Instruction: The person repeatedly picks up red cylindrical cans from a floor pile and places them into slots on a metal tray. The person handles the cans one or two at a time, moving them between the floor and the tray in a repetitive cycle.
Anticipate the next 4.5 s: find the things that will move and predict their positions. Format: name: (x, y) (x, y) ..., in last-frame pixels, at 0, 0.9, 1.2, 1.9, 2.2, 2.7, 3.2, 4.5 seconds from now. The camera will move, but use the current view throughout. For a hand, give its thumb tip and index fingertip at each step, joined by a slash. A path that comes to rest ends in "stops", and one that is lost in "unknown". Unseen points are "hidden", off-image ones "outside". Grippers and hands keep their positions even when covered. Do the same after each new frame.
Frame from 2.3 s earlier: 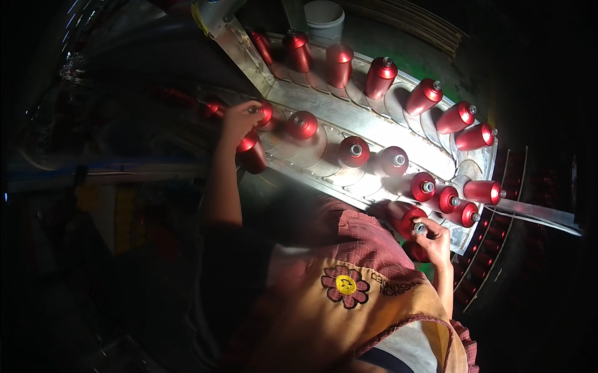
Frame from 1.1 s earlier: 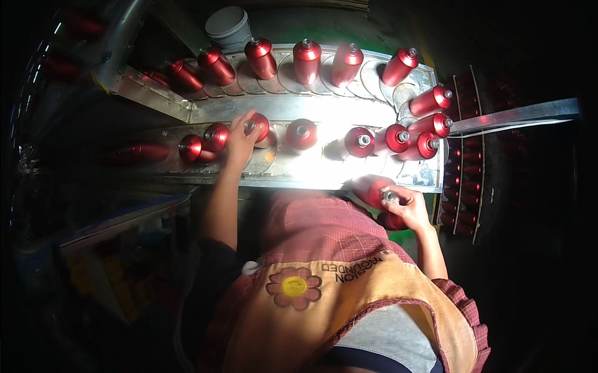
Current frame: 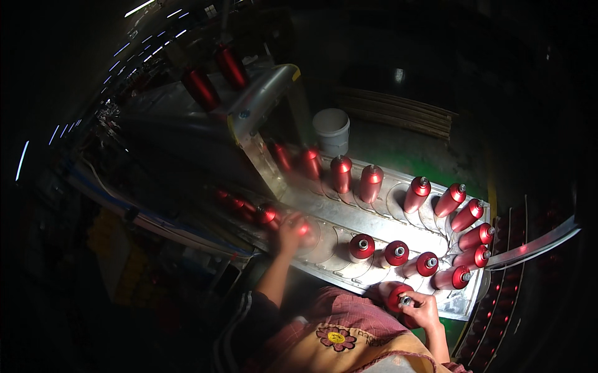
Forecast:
red metal can: (394, 296) (376, 256) (389, 255) (410, 256) hidden hidden hidden hidden
red metal can: (409, 319) (385, 286) (394, 288) (399, 289) (365, 303) (285, 222) (320, 242) hidden
red metal can: hidden hidden hidden (309, 224) (309, 224) (370, 248) (394, 264) hidden
left hand: (302, 221)/(300, 215) (347, 227)/(345, 218) (332, 239)/(327, 223) (353, 244)/(351, 227) (367, 318)/(370, 289) (298, 231)/(275, 215) (328, 260)/(304, 245) (524, 317)/(521, 319)
right hand: (403, 308)/(405, 298) (383, 268)/(385, 258) (390, 259)/(392, 250) (401, 270)/(402, 259) (355, 289)/(351, 279) (369, 253)/(374, 237) (398, 264)/(403, 253) (499, 364)/(502, 362)

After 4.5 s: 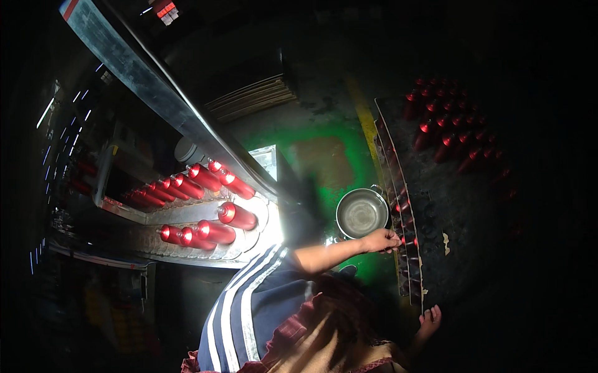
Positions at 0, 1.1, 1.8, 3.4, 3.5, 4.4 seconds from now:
red metal can: hidden (427, 111) (407, 122) (323, 240) (319, 248) (181, 231)
red metal can: hidden (475, 140) (470, 161) (416, 225) (413, 230) (197, 233)
left hand: (400, 243)/(398, 246) (431, 123)/(433, 109) (412, 130)/(410, 120) (327, 211)/(335, 211) (306, 225)/(315, 226) (192, 231)/(186, 224)
right hand: (428, 310)/(437, 305) (467, 147)/(469, 134) (465, 160)/(470, 152) (398, 206)/(382, 201) (396, 224)/(381, 220) (205, 241)/(193, 234)

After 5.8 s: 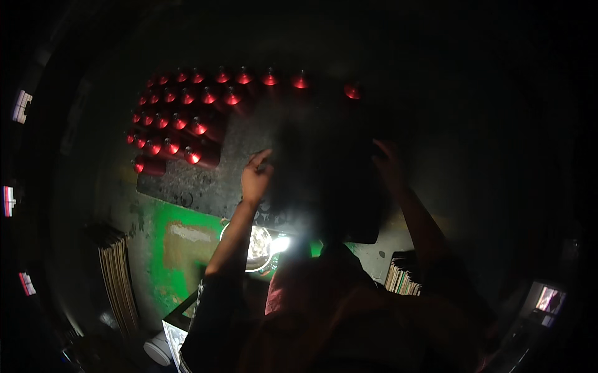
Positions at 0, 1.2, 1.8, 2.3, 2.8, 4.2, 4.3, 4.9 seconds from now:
red metal can: (263, 168) (259, 243) (228, 291) (217, 268) (167, 191) (175, 185) stops
red metal can: hidden (328, 200) (264, 279) (247, 243) (235, 169) stops
red metal can: hidden hidden hidden (204, 154) (204, 154) (223, 290) stops
red metal can: hidden hidden hidden hidden hidden (260, 261) (253, 267) (249, 271)
left hand: (272, 170)/(271, 154) (245, 221)/(248, 216) (217, 271)/(224, 267) (192, 263)/(195, 257) (174, 185)/(164, 179) (214, 282)/(220, 275) (218, 282)/(223, 277) (222, 279)/(225, 275)
right hand: (370, 160)/(373, 141) (335, 174)/(328, 167) (236, 255)/(235, 265) (228, 225)/(226, 223) (227, 181)/(214, 176) (240, 240)/(239, 248) (230, 251)/(228, 258) (227, 258)/(228, 262)

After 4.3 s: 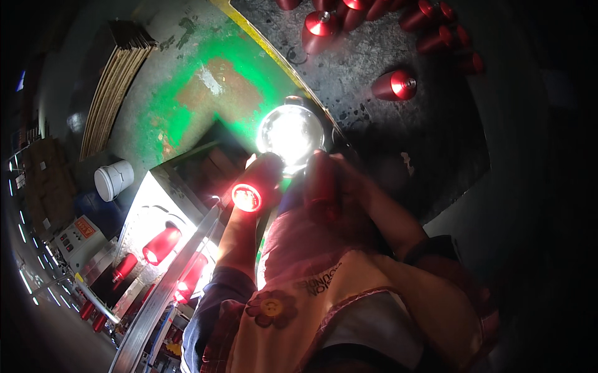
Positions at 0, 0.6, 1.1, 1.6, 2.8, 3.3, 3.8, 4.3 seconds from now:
red metal can: (257, 184) (253, 180) (342, 72) (360, 76) stops
red metal can: (321, 186) (309, 184) (442, 123) (433, 117) stops
red metal can: hidden hidden (360, 5) (360, 5) (250, 172) (229, 178) (290, 88) (326, 59)
red metal can: hidden hidden (440, 45) (440, 45) (326, 190) (300, 198) (401, 138) (406, 133)
left hand: (269, 175)/(274, 170) (267, 170)/(270, 167) (357, 85)/(361, 69) (376, 15)/outside (248, 150)/(269, 144) (244, 165)/(258, 158) (285, 82)/(280, 65) (337, 56)/(344, 41)
right hand: (326, 157)/(315, 161) (312, 159)/(303, 162) (433, 125)/(441, 112) (455, 58)/(464, 42) (336, 163)/(325, 178) (294, 166)/(280, 170) (392, 149)/(395, 133) (442, 130)/(449, 115)

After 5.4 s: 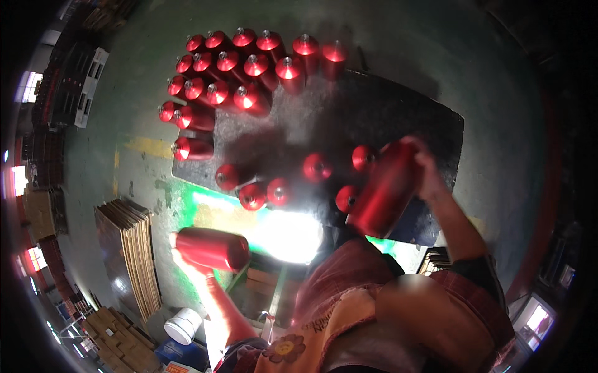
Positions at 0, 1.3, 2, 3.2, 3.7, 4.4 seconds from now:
red metal can: (252, 196) (252, 196) (252, 196) (360, 349) outside outside
red metal can: (348, 199) (348, 199) (348, 199) (401, 313) outside outside
red metal can: (211, 249) (268, 279) (316, 213) hidden outside outside
red metal can: (385, 189) (351, 263) (403, 196) (419, 323) outside outside
left hand: (179, 241)/(183, 226) (254, 261)/(265, 252) (332, 214)/(334, 207) (366, 355)/(362, 350) outside outside
right hand: (417, 157)/(401, 141) (363, 243)/(350, 237) (399, 202)/(397, 196) (415, 301)/(413, 297) (377, 361)/(371, 362) outside

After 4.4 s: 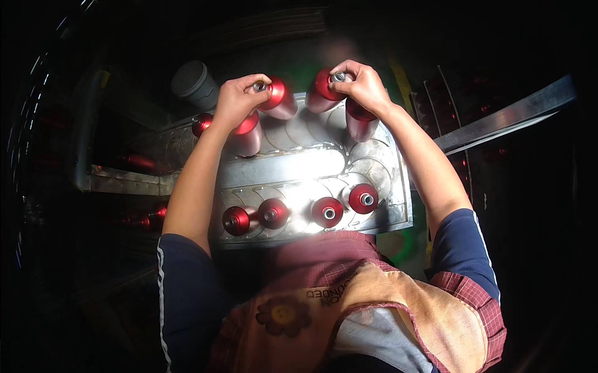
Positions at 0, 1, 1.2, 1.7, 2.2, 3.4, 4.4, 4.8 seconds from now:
red metal can: (474, 99) (474, 99) (474, 99) (474, 99) (474, 99) (474, 99) (492, 166) (474, 217)
red metal can: hidden hidden hidden hidden hidden hidden (484, 198) (465, 219)
red metal can: (479, 127) (479, 127) (479, 127) (479, 127) (479, 127) (479, 127) (474, 179) (452, 233)
red metal can: hidden hidden hidden hidden hidden hidden (480, 220) (467, 242)
red metal can: (277, 98) (187, 167) (187, 167) (187, 167) hidden hidden hidden hidden
red metal can: (324, 91) (214, 159) (214, 159) (214, 159) hidden hidden hidden hidden
red metal can: (245, 132) (204, 135) (204, 135) (204, 135) hidden hidden hidden hidden
red metal can: (362, 119) (250, 152) (250, 152) (250, 152) hidden hidden hidden hidden
left hand: (262, 98)/(263, 88) (191, 208)/(184, 197) (220, 217)/(213, 204) (239, 223)/(232, 214) (408, 219)/(409, 216) (485, 106)/(483, 101) (496, 169)/(497, 164) (481, 226)/(480, 216)
right hand: (329, 91)/(330, 80) (443, 137)/(444, 127) (425, 162)/(427, 153) (443, 201)/(445, 192) (485, 221)/(492, 212) (497, 132)/(497, 128) (502, 200)/(502, 196) (481, 231)/(482, 225)

